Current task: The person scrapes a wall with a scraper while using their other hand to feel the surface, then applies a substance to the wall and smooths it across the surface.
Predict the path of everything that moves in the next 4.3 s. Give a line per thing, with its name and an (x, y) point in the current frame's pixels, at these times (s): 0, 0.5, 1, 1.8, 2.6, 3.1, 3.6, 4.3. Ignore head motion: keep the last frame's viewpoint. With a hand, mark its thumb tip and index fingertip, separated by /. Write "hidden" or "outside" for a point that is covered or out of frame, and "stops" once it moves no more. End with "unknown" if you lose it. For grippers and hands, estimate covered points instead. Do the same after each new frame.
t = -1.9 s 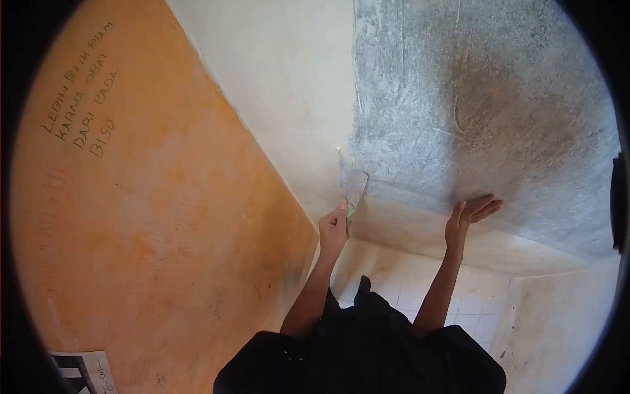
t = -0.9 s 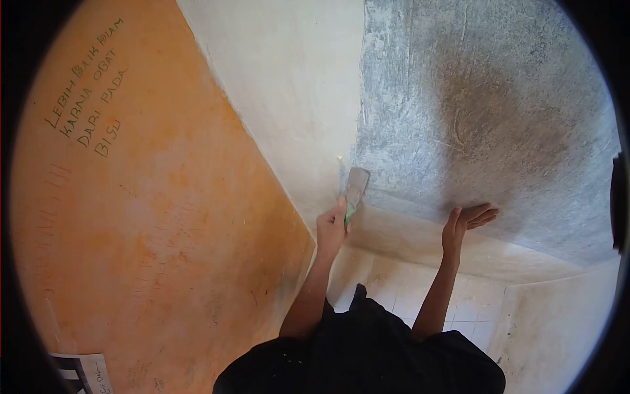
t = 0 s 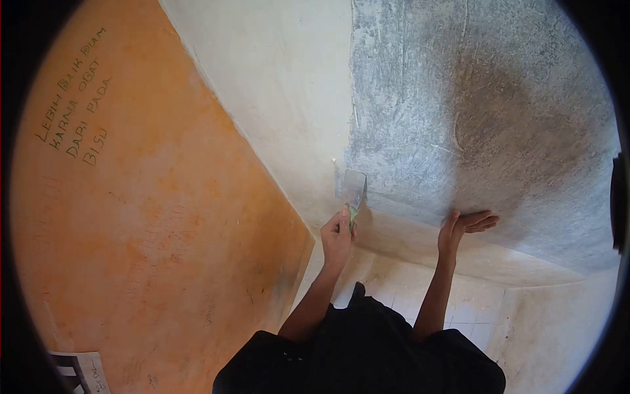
metal scraper with green handle: (353, 196) (352, 202) (352, 200) (352, 199) (350, 191) (351, 185) (339, 205) (338, 201)

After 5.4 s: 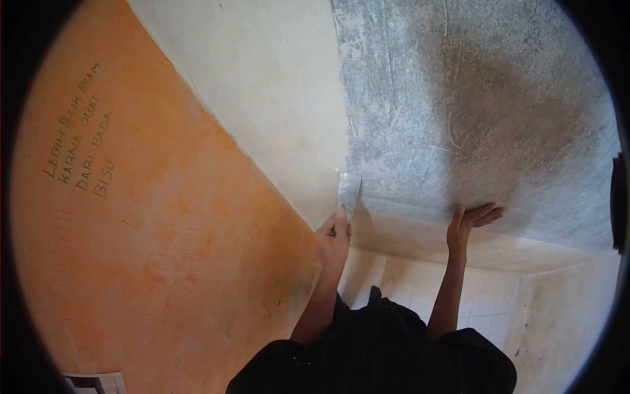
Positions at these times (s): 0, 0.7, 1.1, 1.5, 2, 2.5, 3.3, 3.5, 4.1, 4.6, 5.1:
metal scraper with green handle: (348, 197) (343, 203) (346, 201) (342, 210) (336, 201) (344, 195) (338, 200) (346, 194) (348, 194) (346, 199) (352, 195)
left hand: (340, 217)/(350, 227) (333, 219)/(343, 235) (337, 212)/(344, 229) (337, 223)/(344, 234) (327, 213)/(337, 222) (333, 213)/(341, 224) (330, 215)/(341, 234) (333, 209)/(343, 230) (335, 209)/(346, 234) (333, 210)/(344, 234) (335, 216)/(338, 217)

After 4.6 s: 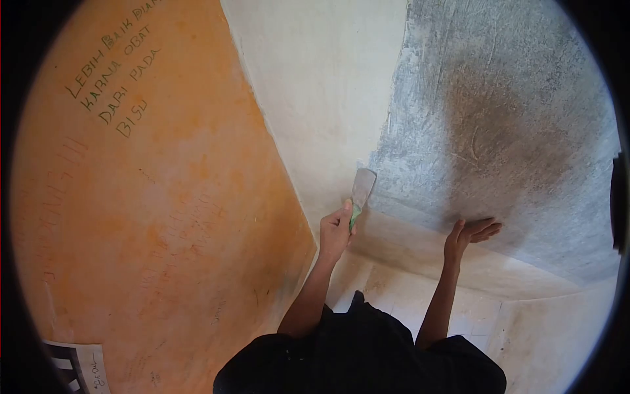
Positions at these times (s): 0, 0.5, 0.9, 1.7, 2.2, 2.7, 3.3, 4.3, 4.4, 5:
left hand: (348, 202)/(354, 228) (348, 208)/(350, 210) (288, 179)/(285, 170) (317, 161)/(296, 135) (315, 83)/(306, 46) (310, 98)/(308, 64) (304, 95)/(302, 62) (309, 100)/(309, 68) stops
right hand: (459, 218)/(493, 220) (355, 219)/(353, 212) (357, 218)/(353, 220) (349, 216)/(346, 220) (349, 211)/(343, 219) (346, 211)/(340, 218) (347, 207)/(341, 215) stops

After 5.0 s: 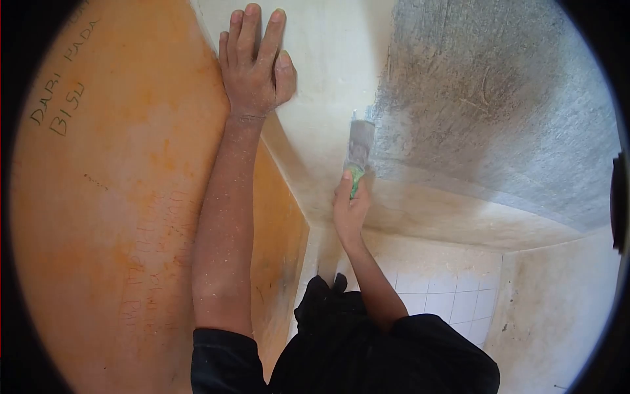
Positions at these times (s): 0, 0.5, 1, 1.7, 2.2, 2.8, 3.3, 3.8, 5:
metal scraper with green handle: (359, 152) (360, 149) (360, 149) (358, 166) (357, 162) (363, 156) (368, 160) (367, 162) (373, 161)
right hand: (344, 175)/(338, 181) (345, 171)/(339, 176) (344, 170)/(337, 178) (348, 184)/(342, 193) (346, 183)/(341, 194) (354, 184)/(349, 191) (363, 183)/(361, 198) (360, 186)/(355, 196) (364, 180)/(360, 188)

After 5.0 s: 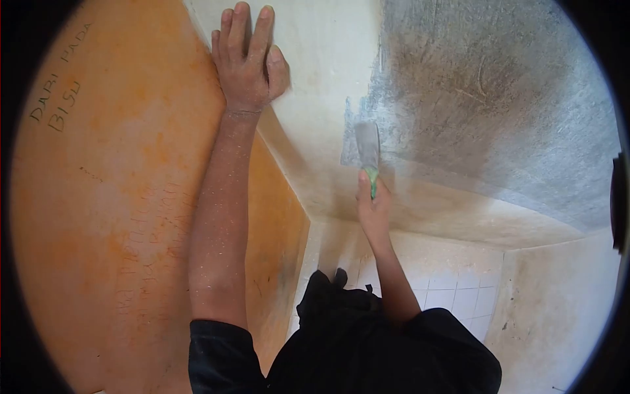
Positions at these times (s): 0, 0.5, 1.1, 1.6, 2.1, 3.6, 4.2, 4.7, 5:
right hand: (360, 173)/(356, 181) (353, 174)/(349, 181) (355, 173)/(351, 183) (367, 173)/(367, 177) (376, 167)/(388, 180) (373, 167)/(388, 178) (369, 170)/(383, 180) (368, 172)/(380, 181) (364, 178)/(363, 184)

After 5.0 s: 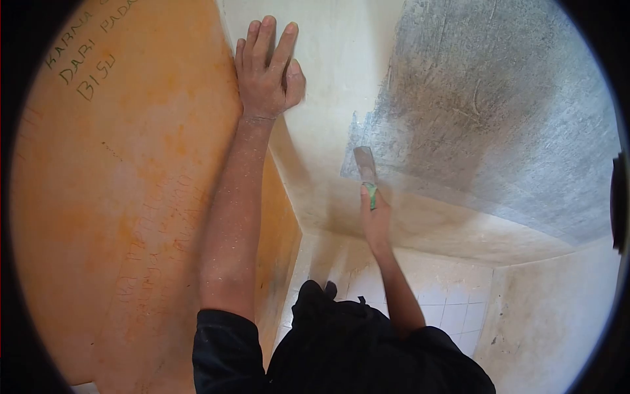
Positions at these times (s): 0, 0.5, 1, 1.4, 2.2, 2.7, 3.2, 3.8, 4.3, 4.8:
metal scraper with green handle: (367, 173) (355, 166) (355, 156) (359, 156) (365, 155) (363, 163) (358, 170) (351, 147) (353, 162) (371, 161)
left hand: (291, 62)/(293, 28) (291, 63)/(295, 28) (292, 63)/(296, 29) (292, 63)/(296, 29) (290, 63)/(294, 28) (291, 62)/(290, 28) (293, 64)/(284, 31) (339, 177)/(330, 161) (357, 183)/(352, 167) (375, 178)/(369, 164)
right hand: (364, 190)/(363, 195) (348, 183)/(343, 194) (343, 177)/(338, 188) (346, 171)/(339, 182) (355, 175)/(347, 193) (355, 180)/(348, 195) (351, 187)/(346, 196) (349, 166)/(345, 166) (484, 199)/(481, 189) (532, 193)/(546, 187)

